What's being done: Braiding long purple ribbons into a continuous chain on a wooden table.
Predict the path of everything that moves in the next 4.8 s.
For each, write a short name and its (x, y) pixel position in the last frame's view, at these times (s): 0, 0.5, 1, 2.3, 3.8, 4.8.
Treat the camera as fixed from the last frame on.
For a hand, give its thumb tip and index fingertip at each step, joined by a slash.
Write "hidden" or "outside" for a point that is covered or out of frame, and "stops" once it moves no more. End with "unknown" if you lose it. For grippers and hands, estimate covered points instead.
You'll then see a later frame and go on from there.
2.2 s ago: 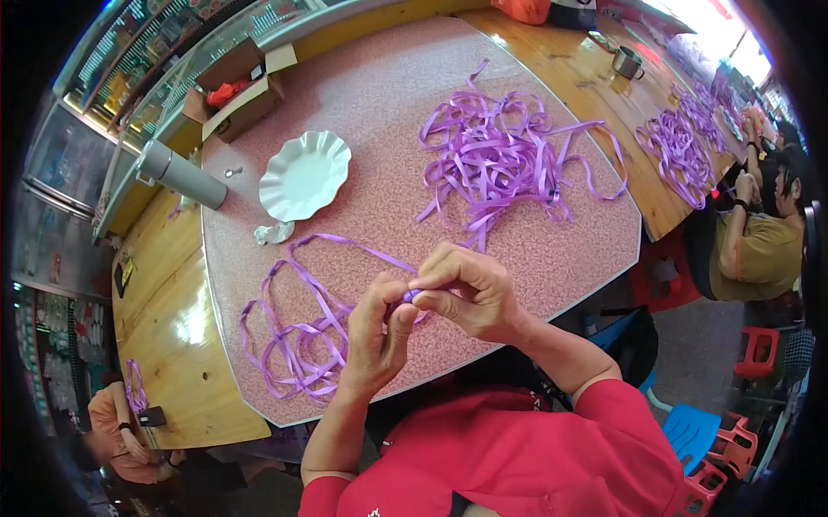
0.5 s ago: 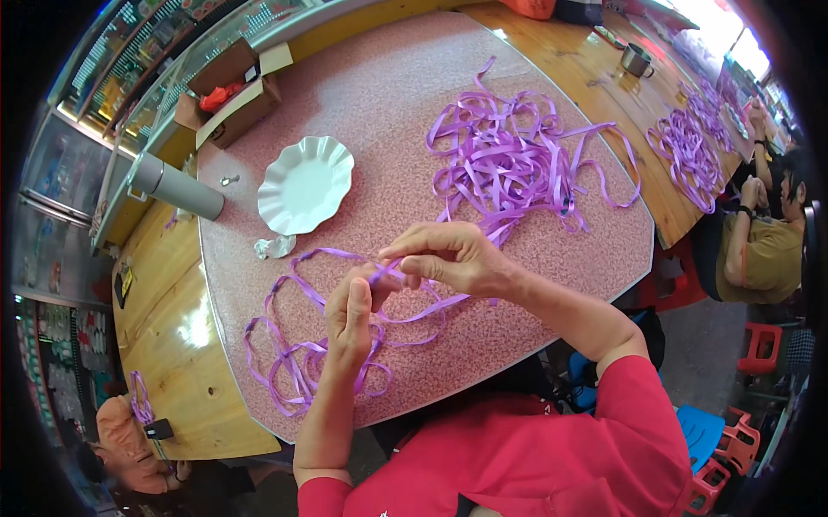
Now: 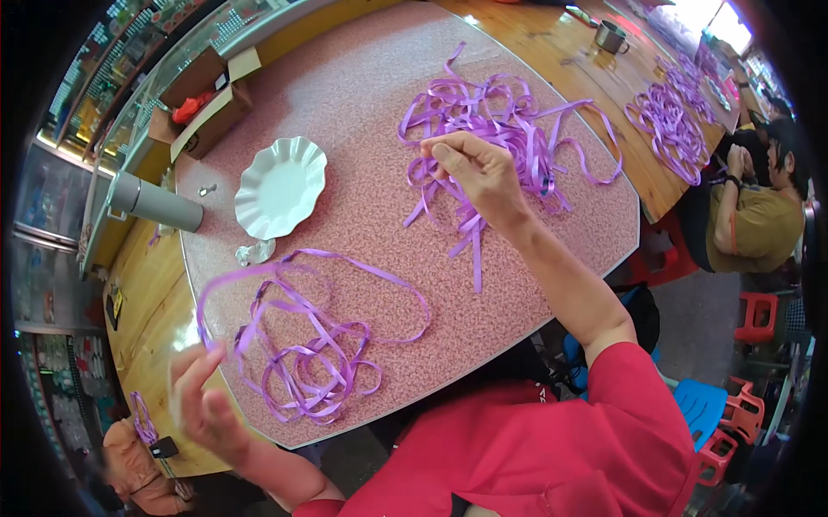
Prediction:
knotted purple ribbon: (304, 339) (275, 379) stops
long purple ribbon: hidden (438, 158) (424, 176) (411, 194) (378, 215) (370, 242)
left hand: (214, 391)/(212, 357) outside outside (316, 258)/(321, 257) (374, 235)/(373, 207) (362, 249)/(355, 247)
right hand: (436, 152)/(424, 147) (443, 156)/(447, 153) (425, 195)/(424, 189) (500, 153)/(490, 144) (385, 222)/(385, 212) (388, 243)/(385, 230)

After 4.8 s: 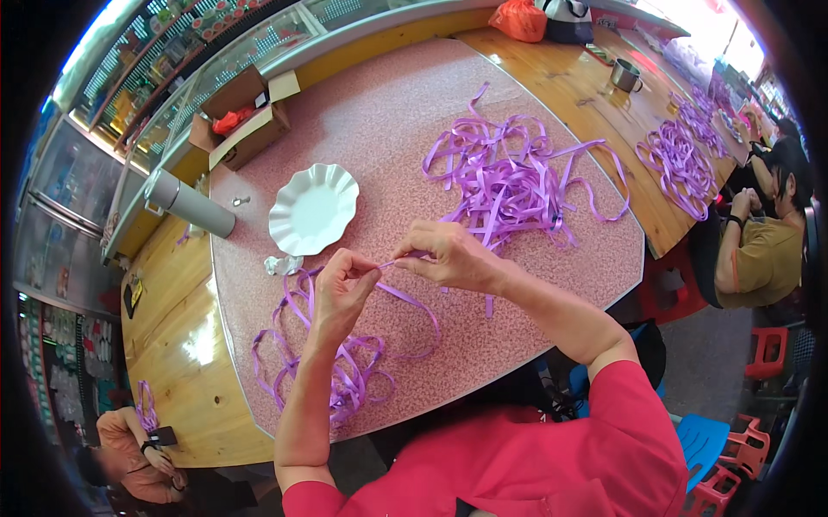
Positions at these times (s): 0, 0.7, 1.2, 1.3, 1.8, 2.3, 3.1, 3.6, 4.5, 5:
long purple ribbon: (386, 265) (366, 308) (390, 316) (387, 320) (386, 316) (388, 305) (380, 313) (369, 321) (385, 304) (388, 302)
left hand: (378, 272)/(372, 269) (352, 341)/(343, 332) (385, 343)/(385, 337) (384, 344)/(385, 343) (380, 337)/(380, 332) (387, 339)/(388, 329) (370, 330)/(366, 320) (357, 319)/(363, 314) (386, 311)/(382, 309) (385, 311)/(374, 308)
right hand: (402, 267)/(400, 255) (388, 314)/(388, 308) (398, 315)/(400, 326) (395, 319)/(400, 330) (396, 310)/(400, 321) (388, 307)/(393, 319) (393, 309)/(387, 306) (394, 320)/(373, 322) (395, 308)/(395, 302) (397, 302)/(393, 304)

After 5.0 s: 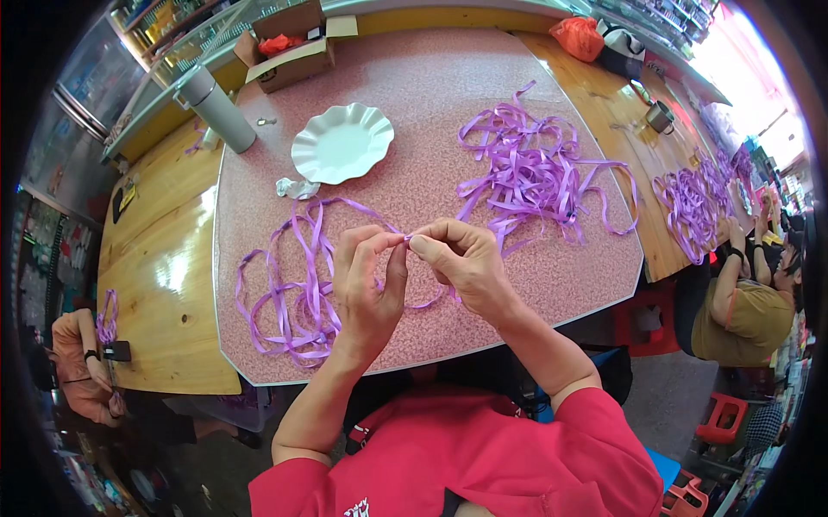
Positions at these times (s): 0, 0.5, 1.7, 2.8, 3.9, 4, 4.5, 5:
long purple ribbon: (408, 239) (409, 243) (402, 237) (440, 247) (561, 243) (562, 238) (496, 242) (421, 272)
left hand: (402, 248)/(394, 239) (406, 250)/(402, 245) (398, 247)/(393, 236) (421, 256)/(427, 229) (478, 298)/(492, 275) (452, 270)/(459, 251) (337, 263)/(338, 261) (408, 285)/(407, 280)
right hand: (418, 240)/(411, 243) (420, 240)/(412, 245) (411, 239)/(407, 240) (424, 248)/(425, 250) (677, 199)/(663, 180) (694, 209)/(684, 193) (644, 201)/(637, 200) (421, 284)/(407, 246)

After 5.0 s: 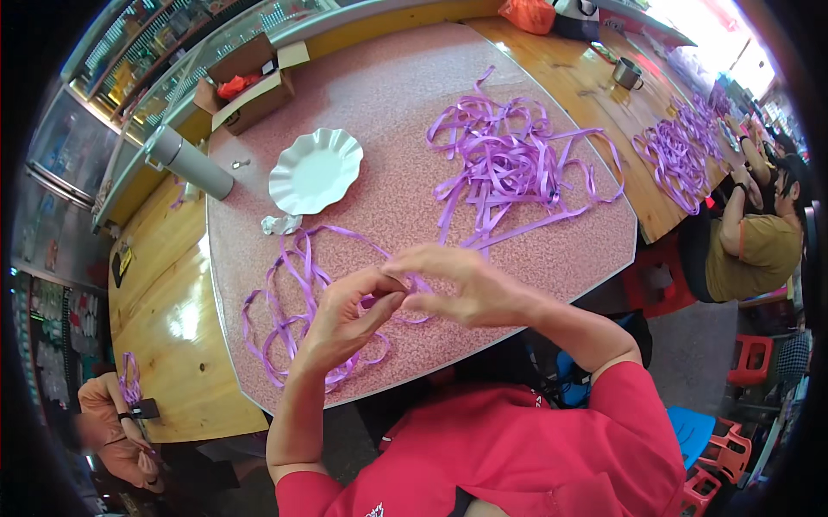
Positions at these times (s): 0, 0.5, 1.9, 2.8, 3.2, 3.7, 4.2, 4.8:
long purple ribbon: (411, 284) (380, 293) (387, 281) (387, 266) (387, 261) (377, 269) (384, 296) (383, 272)
left hand: (401, 299)/(401, 294) (371, 298)/(374, 296) (380, 290)/(375, 282) (385, 284)/(379, 274) (387, 280)/(385, 274) (375, 282)/(369, 277) (378, 276)/(385, 277) (348, 274)/(356, 277)
right hand: (413, 297)/(392, 263) (399, 296)/(388, 285) (401, 288)/(399, 275) (395, 272)/(400, 278) (389, 260)/(390, 272) (387, 265)/(380, 268) (400, 293)/(390, 286) (410, 267)/(400, 256)

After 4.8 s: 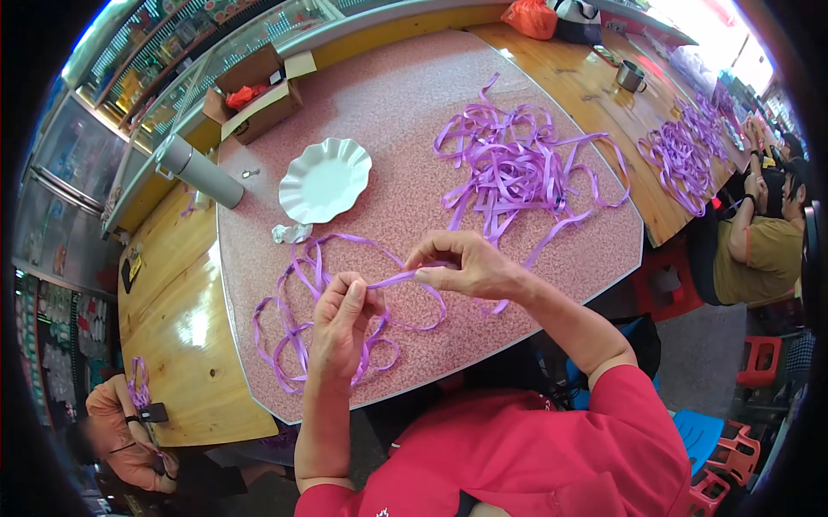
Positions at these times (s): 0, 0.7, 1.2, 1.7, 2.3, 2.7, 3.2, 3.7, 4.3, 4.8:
long purple ribbon: (392, 279) (402, 288) (376, 297) (379, 294) (384, 294) (380, 286) (393, 291) (381, 287) (377, 293) (384, 289)
left hand: (357, 282)/(365, 285) (340, 286)/(349, 289) (362, 297)/(362, 296) (363, 295)/(360, 278) (373, 302)/(372, 304) (369, 298)/(366, 292) (395, 310)/(393, 305) (388, 302)/(380, 299) (363, 288)/(369, 284) (379, 296)/(382, 289)
right hand: (418, 275)/(408, 264) (462, 280)/(454, 273) (385, 300)/(375, 287) (394, 295)/(389, 287) (405, 293)/(400, 284) (399, 295)/(398, 286) (394, 292)/(399, 302) (388, 289)/(388, 299) (391, 298)/(389, 290) (398, 302)/(393, 291)

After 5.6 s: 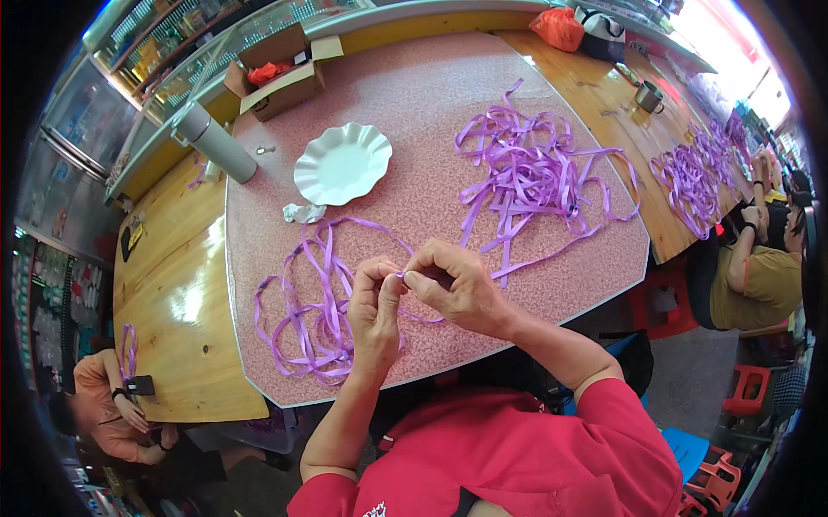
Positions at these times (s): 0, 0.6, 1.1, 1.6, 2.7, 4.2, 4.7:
long purple ribbon: (401, 275) (415, 265) (414, 272) (412, 276) (435, 275) (484, 294) (471, 308)
left hand: (396, 278)/(397, 272) (409, 277)/(403, 269) (404, 276)/(402, 268) (406, 278)/(406, 275) (415, 281)/(417, 279) (386, 346)/(382, 341) (355, 321)/(340, 293)
right hand: (412, 275)/(412, 274) (421, 267)/(422, 272) (425, 279)/(422, 267) (430, 281)/(423, 269) (437, 281)/(427, 266) (413, 345)/(421, 335) (488, 308)/(485, 295)

